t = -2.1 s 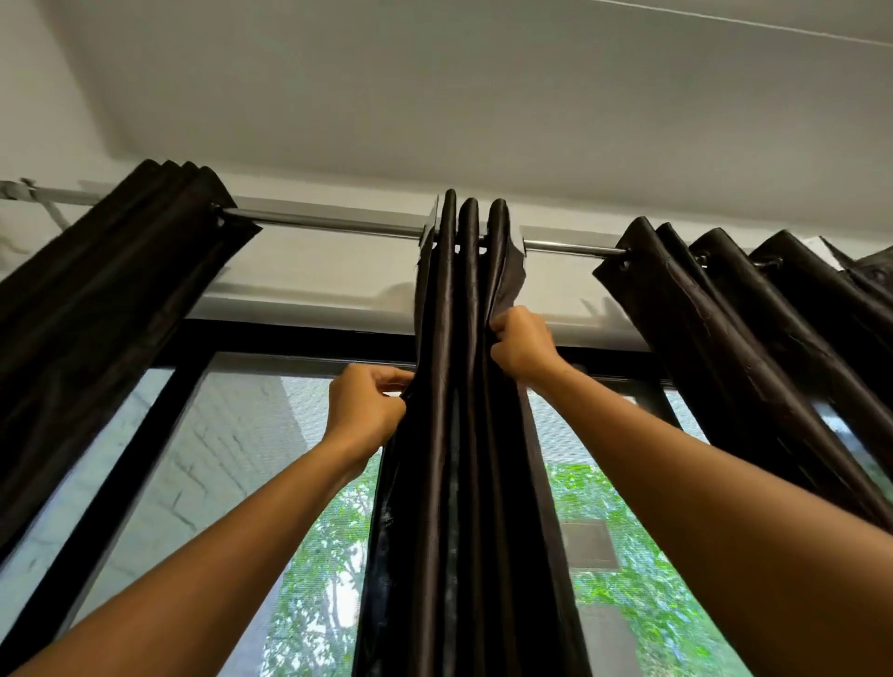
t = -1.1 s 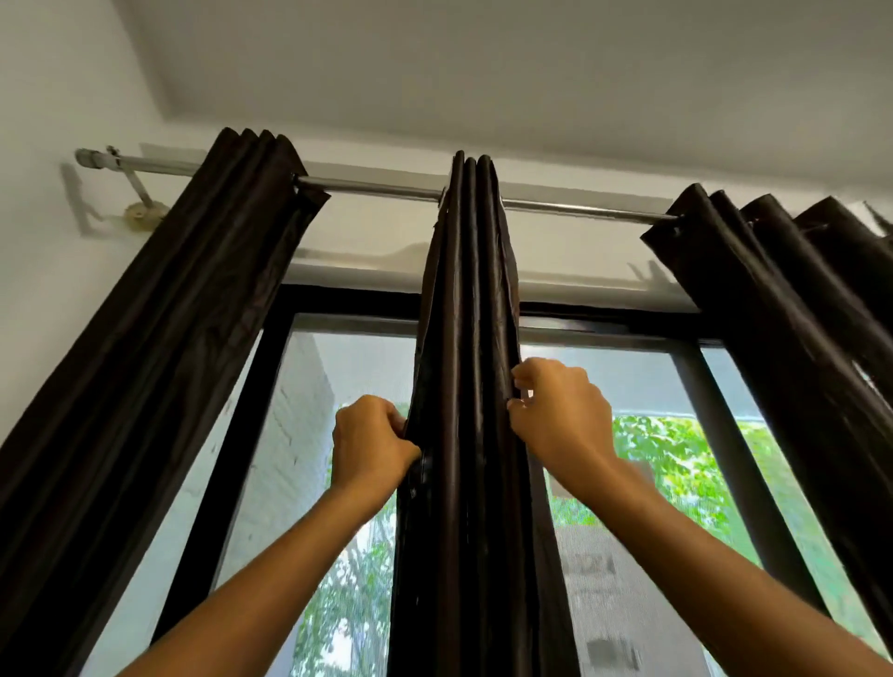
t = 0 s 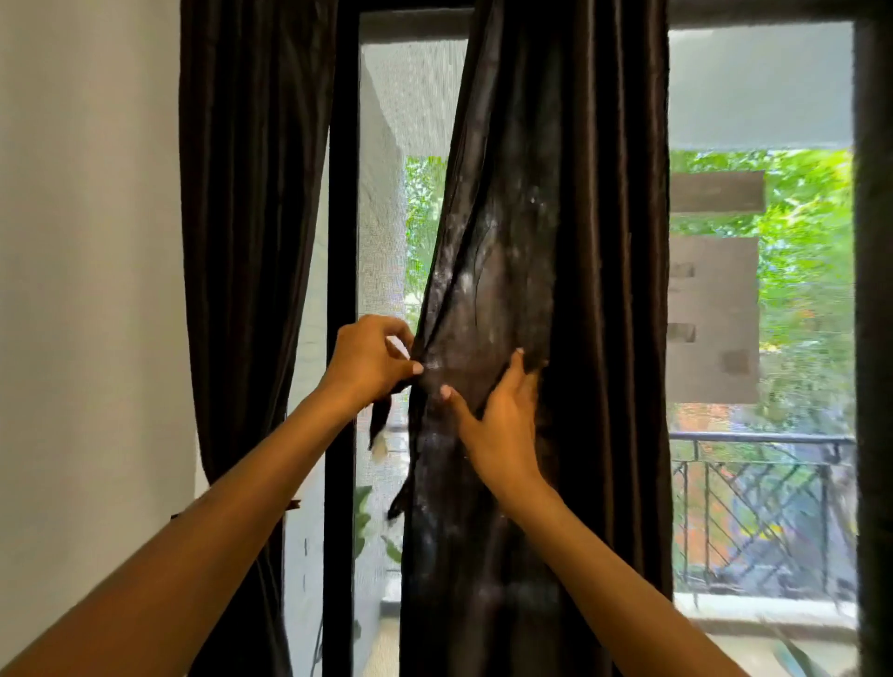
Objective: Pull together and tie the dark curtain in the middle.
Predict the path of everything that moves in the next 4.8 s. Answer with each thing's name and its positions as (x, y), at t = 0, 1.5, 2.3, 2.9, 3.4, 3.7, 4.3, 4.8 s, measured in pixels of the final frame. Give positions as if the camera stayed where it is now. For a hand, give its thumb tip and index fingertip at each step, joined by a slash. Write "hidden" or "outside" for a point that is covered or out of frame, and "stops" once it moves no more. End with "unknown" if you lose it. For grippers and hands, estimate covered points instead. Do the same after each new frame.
dark brown curtain: (537, 342) (534, 360) (548, 371) (547, 369) (555, 372) (548, 367) (539, 363) (542, 361)
left hand: (420, 366)/(412, 353) (440, 374)/(432, 364) (434, 371)/(428, 361) (444, 365)/(440, 357) (433, 371)/(427, 359) stops
right hand: (441, 387)/(518, 349) (485, 400)/(471, 342) (483, 361)/(566, 344) (484, 381)/(488, 354) (470, 354)/(522, 339) (468, 363)/(483, 359) (499, 339)/(557, 328) (467, 364)/(499, 331)

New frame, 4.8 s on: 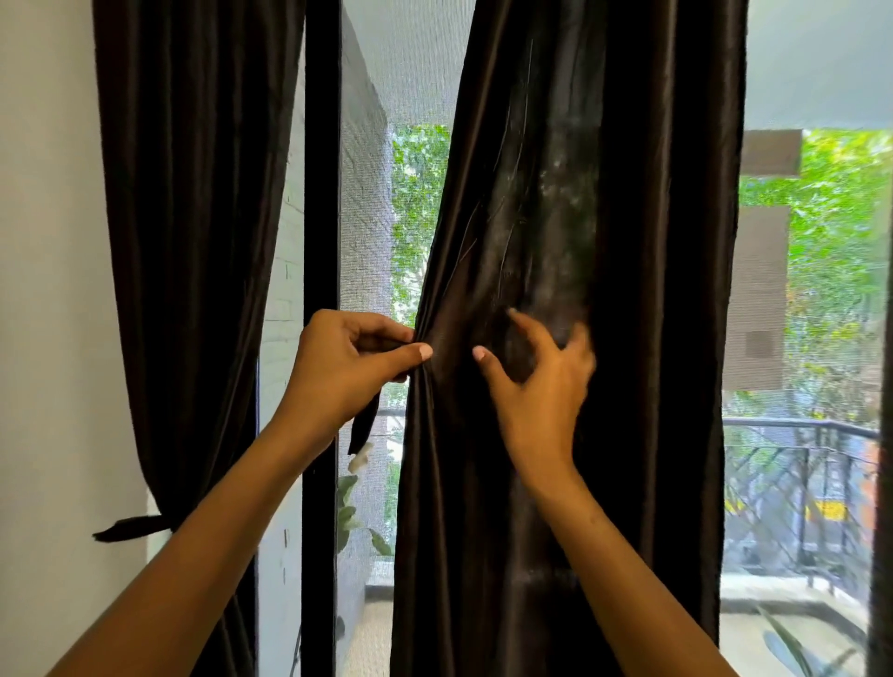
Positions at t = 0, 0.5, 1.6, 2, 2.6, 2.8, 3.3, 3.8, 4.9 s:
dark brown curtain: (572, 342) (576, 341) (577, 344) (593, 331) (624, 315) (629, 316) (632, 319) (655, 328) (629, 308)
left hand: (429, 350)/(419, 338) (418, 350)/(416, 333) (460, 338)/(444, 339) (489, 358)/(475, 352) (566, 354)/(566, 346) (555, 352)/(552, 351) (537, 356)/(527, 352) (566, 349)/(570, 346) (557, 357)/(565, 351)
right hand: (475, 345)/(513, 305) (493, 347)/(516, 312) (466, 421)/(441, 341) (524, 329)/(599, 272) (587, 450)/(548, 362) (571, 393)/(560, 341) (583, 338)/(612, 306) (574, 413)/(547, 347) (608, 387)/(578, 305)

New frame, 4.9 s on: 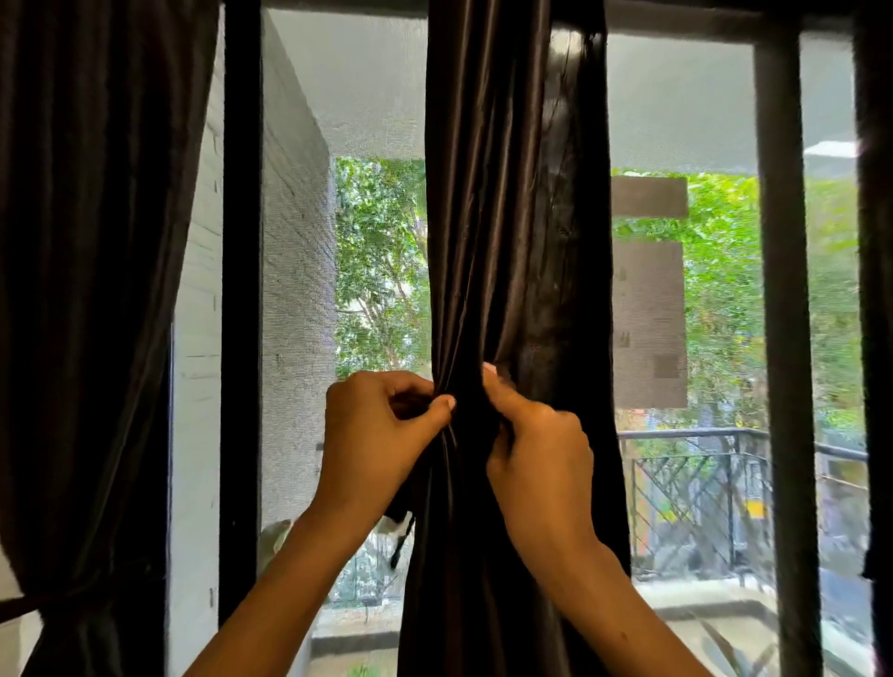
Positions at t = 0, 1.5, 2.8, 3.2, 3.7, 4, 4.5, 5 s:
dark brown curtain: (516, 349) (528, 353) (528, 349) (535, 352) (534, 345) (509, 339) (496, 354) (465, 354)
left hand: (454, 397)/(457, 393) (476, 390)/(476, 397) (460, 394)/(455, 393) (458, 393)/(458, 392) (463, 389)/(455, 395) (469, 391)/(463, 398) (450, 392)/(446, 397) (461, 392)/(460, 383)
right hand: (503, 423)/(473, 346) (476, 455)/(454, 412) (501, 454)/(463, 374) (504, 464)/(462, 372) (538, 394)/(557, 332) (562, 354)/(559, 321) (545, 362)/(526, 356) (490, 454)/(475, 367)

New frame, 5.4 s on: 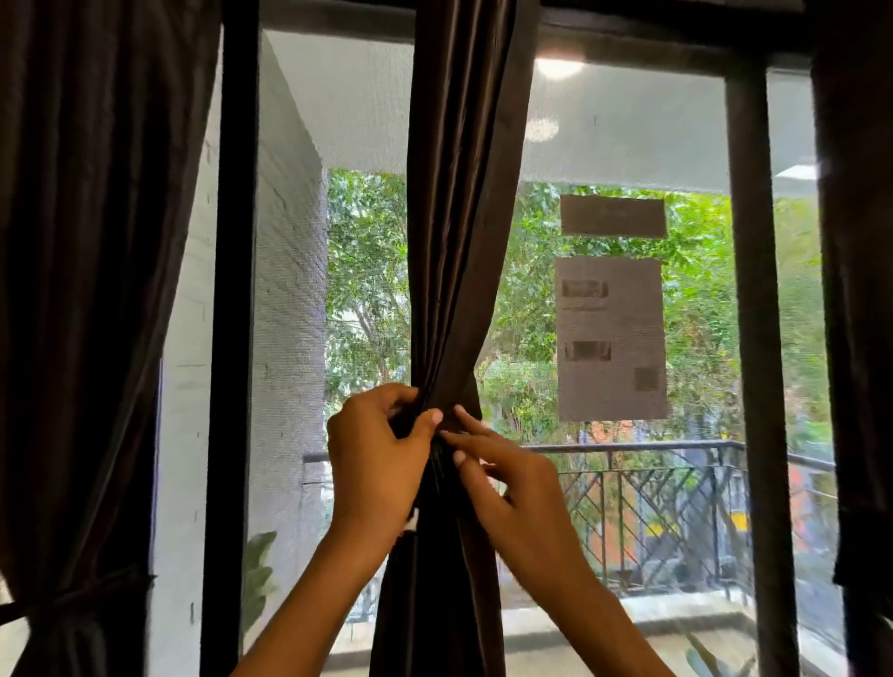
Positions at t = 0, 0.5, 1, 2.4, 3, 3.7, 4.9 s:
dark brown curtain: (449, 349) (456, 355) (477, 364) (502, 382) (488, 365) (493, 362) (501, 363)
left hand: (437, 404)/(422, 385) (435, 413)/(431, 403) (466, 412)/(451, 396) (493, 398)/(484, 389) (499, 402)/(495, 393) (506, 402)/(500, 380) (483, 396)/(480, 378)
right hand: (455, 447)/(435, 417) (476, 417)/(504, 422) (486, 372)/(478, 385) (508, 354)/(500, 359) (505, 420)/(502, 382) (518, 408)/(549, 379) (516, 397)/(517, 389)

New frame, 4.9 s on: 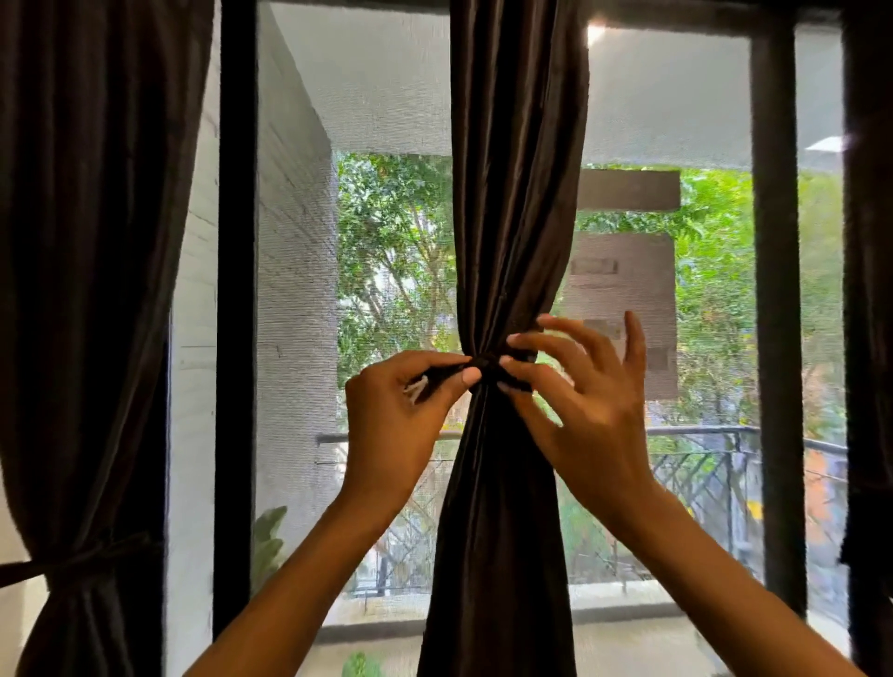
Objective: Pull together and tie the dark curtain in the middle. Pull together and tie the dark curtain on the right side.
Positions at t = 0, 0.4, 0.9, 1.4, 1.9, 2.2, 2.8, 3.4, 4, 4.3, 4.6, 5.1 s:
dark brown curtain: (494, 338) (497, 347) (497, 343) (479, 355) outside stops
dark brown curtain: (869, 335) (869, 335) (869, 335) (869, 335) (869, 335) (869, 335) outside outside outside outside outside outside
left hand: (474, 371)/(471, 352) (476, 379)/(473, 361) (475, 374)/(476, 361) (424, 369)/(426, 358) (559, 356)/(584, 300) (744, 300)/(738, 268) outside outside outside outside outside outside
right hand: (508, 371)/(510, 363) (547, 374)/(524, 372) (533, 383)/(524, 381) (556, 401)/(551, 405) (678, 355)/(669, 312) outside outside outside outside outside outside outside

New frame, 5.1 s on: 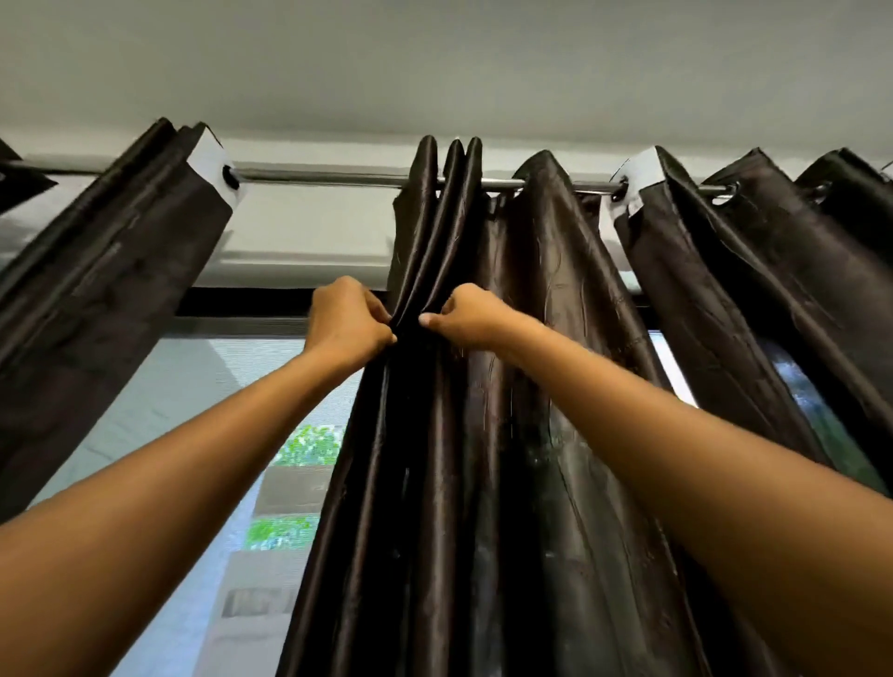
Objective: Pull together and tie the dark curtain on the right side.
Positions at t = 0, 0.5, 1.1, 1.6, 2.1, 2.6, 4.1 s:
dark brown curtain: (495, 419) (532, 414) (343, 416) (406, 422) (369, 559) outside outside
left hand: (390, 338)/(389, 320) (428, 335)/(444, 316) (281, 330)/(307, 303) (325, 389)/(326, 372) outside outside outside
right hand: (425, 316)/(444, 334) (604, 292)/(608, 281) (357, 274)/(355, 268) (466, 375)/(463, 367) outside/(448, 595) unknown

